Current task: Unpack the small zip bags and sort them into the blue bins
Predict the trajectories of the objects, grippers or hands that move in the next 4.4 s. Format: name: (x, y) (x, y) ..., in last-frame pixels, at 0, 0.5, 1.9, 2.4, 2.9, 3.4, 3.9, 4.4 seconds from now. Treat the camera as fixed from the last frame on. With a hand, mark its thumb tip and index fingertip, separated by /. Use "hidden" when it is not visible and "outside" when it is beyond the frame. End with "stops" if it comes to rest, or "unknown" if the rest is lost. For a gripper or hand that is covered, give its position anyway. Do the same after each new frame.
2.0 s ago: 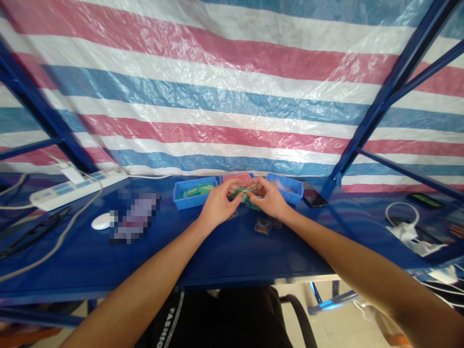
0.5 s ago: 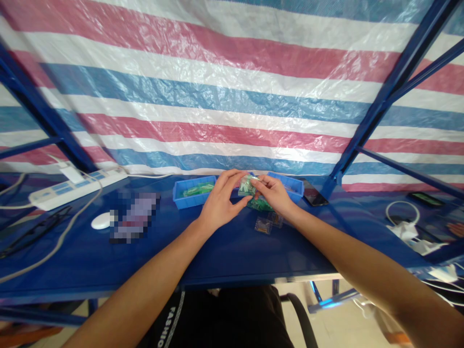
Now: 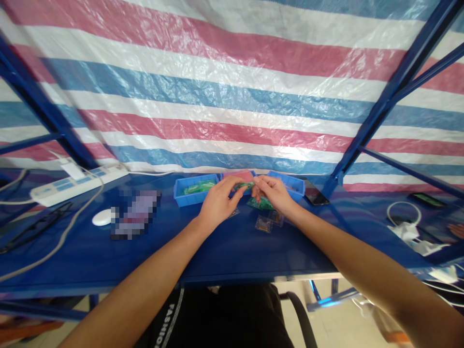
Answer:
zip bag of green parts: (244, 186) (246, 187) (252, 189) (246, 186) (249, 191) (227, 178) hidden hidden
left hand: (244, 189)/(246, 184) (250, 194)/(250, 178) (254, 203)/(256, 186) (247, 192)/(247, 177) (246, 195)/(251, 191) (226, 180)/(232, 178) (232, 186)/(235, 184) (233, 190)/(231, 185)
right hand: (256, 179)/(254, 190) (254, 181)/(256, 190) (254, 181)/(255, 178) (251, 184)/(250, 183) (253, 180)/(252, 183) (243, 205)/(238, 197) (242, 216)/(233, 209) (242, 218)/(234, 217)

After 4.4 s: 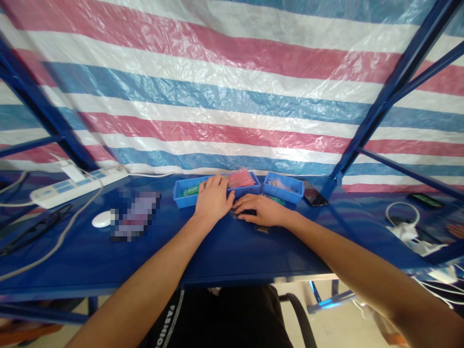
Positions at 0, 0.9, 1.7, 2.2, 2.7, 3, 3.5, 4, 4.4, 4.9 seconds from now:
clear zip bag of small parts: (234, 214) (238, 209) (242, 203) (248, 192) stops
left hand: (232, 191)/(231, 186) (230, 192)/(226, 184) (226, 193)/(215, 185) (231, 189)/(226, 177) (243, 192)/(246, 184) (242, 191)/(246, 176) (244, 194)/(253, 189) (243, 190)/(246, 184) (241, 195)/(247, 180) (242, 198)/(248, 183)
right hand: (241, 219)/(234, 218) (243, 213)/(238, 212) (248, 205)/(240, 204) (247, 191)/(248, 186) (247, 191)/(247, 185) (247, 193)/(249, 186) (247, 193)/(247, 182) (248, 191)/(246, 189) (247, 192)/(248, 191) (246, 195)/(248, 195)

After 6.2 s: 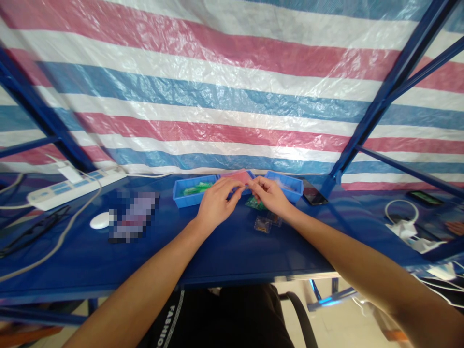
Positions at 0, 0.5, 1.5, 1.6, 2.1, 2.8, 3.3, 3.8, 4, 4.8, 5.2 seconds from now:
clear zip bag of small parts: (246, 186) (251, 180) hidden hidden hidden (275, 181) (275, 181) (275, 181) hidden hidden hidden
zip bag of green parts: hidden (255, 204) (255, 204) (255, 204) (255, 204) (255, 204) (255, 205) (252, 207) (247, 209) (243, 191) (242, 188)
left hand: (243, 191)/(245, 188) (245, 193)/(246, 177) (247, 210)/(251, 206) (248, 211)/(253, 203) (249, 213)/(256, 209) (244, 209)/(251, 209) (252, 216)/(256, 205) (254, 221)/(253, 201) (251, 218)/(253, 207) (242, 194)/(249, 183) (242, 191)/(243, 175)
right hand: (251, 183)/(252, 191) (255, 183)/(252, 180) (268, 178)/(270, 181) (266, 178)/(269, 176) (258, 181)/(256, 174) (248, 199)/(247, 197) (252, 192)/(255, 195) (249, 189)/(250, 198) (250, 186)/(250, 192) (248, 191)/(244, 187) (247, 189)/(248, 187)

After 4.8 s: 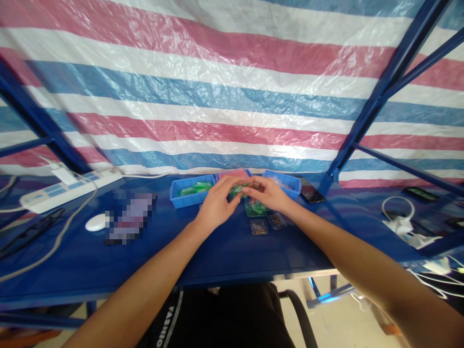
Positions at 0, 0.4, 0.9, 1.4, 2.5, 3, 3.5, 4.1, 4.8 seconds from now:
left hand: (239, 194)/(246, 183) (239, 191)/(240, 175) (247, 201)/(251, 180) (241, 191)/(242, 186) (244, 194)/(243, 178) (240, 191)/(244, 186) (243, 191)/(241, 179) (244, 197)/(248, 186) (243, 191)/(240, 176)
right hand: (245, 191)/(242, 186) (244, 189)/(246, 187) (248, 184)/(248, 177) (252, 175)/(253, 196) (246, 184)/(250, 191) (250, 178)/(252, 188) (247, 184)/(252, 192) (249, 182)/(254, 190) (247, 185)/(251, 192)

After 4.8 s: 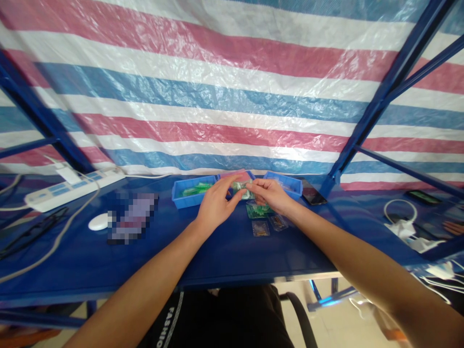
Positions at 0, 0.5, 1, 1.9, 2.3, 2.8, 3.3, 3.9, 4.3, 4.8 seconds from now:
zip bag of green parts: (242, 189) (246, 187) (242, 186) (245, 192) (241, 184) (244, 187) (243, 183) (246, 189) (225, 175) (218, 175)
left hand: (245, 192)/(242, 177) (241, 192)/(246, 186) (242, 189)/(241, 180) (240, 194)/(249, 186) (243, 191)/(245, 178) (250, 198)/(248, 175) (242, 190)/(244, 183) (241, 194)/(251, 188) (222, 180)/(229, 172) (214, 179)/(221, 171)
right hand: (249, 187)/(253, 193) (251, 182)/(257, 192) (251, 183)/(252, 189) (250, 185)/(257, 192) (252, 180)/(256, 189) (251, 182)/(257, 190) (255, 175)/(253, 184) (251, 182)/(256, 189) stops

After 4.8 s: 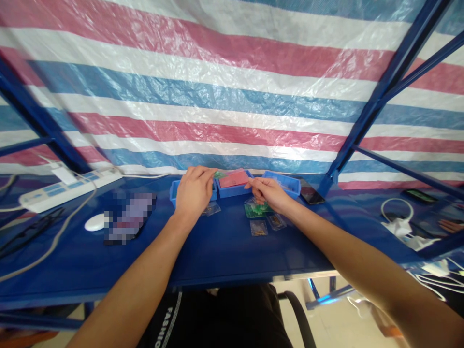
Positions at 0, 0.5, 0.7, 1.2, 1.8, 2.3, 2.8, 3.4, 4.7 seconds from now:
zip bag of green parts: (216, 175) (206, 181) (202, 184) (191, 191) stops
zip bag of green parts: (256, 210) (256, 210) (256, 210) (256, 210) (256, 210) (256, 210) (256, 210) (256, 210) (247, 213)
blue bin with green parts: (176, 193) (176, 193) (176, 193) (187, 193) (189, 193) (192, 193) stops
left hand: (212, 179)/(219, 170) (208, 185)/(211, 185) (214, 186)/(213, 187) (228, 191)/(233, 188) (229, 194)/(238, 190) (230, 194)/(237, 190) (231, 193)/(236, 189) (233, 195)/(236, 191) (247, 201)/(252, 194)
right hand: (251, 180)/(248, 189) (250, 181)/(247, 190) (250, 181)/(247, 190) (250, 189)/(248, 179) (250, 189)/(252, 188) (251, 188)/(254, 190) (250, 187)/(253, 185) (269, 237)/(256, 208) (252, 204)/(250, 204)

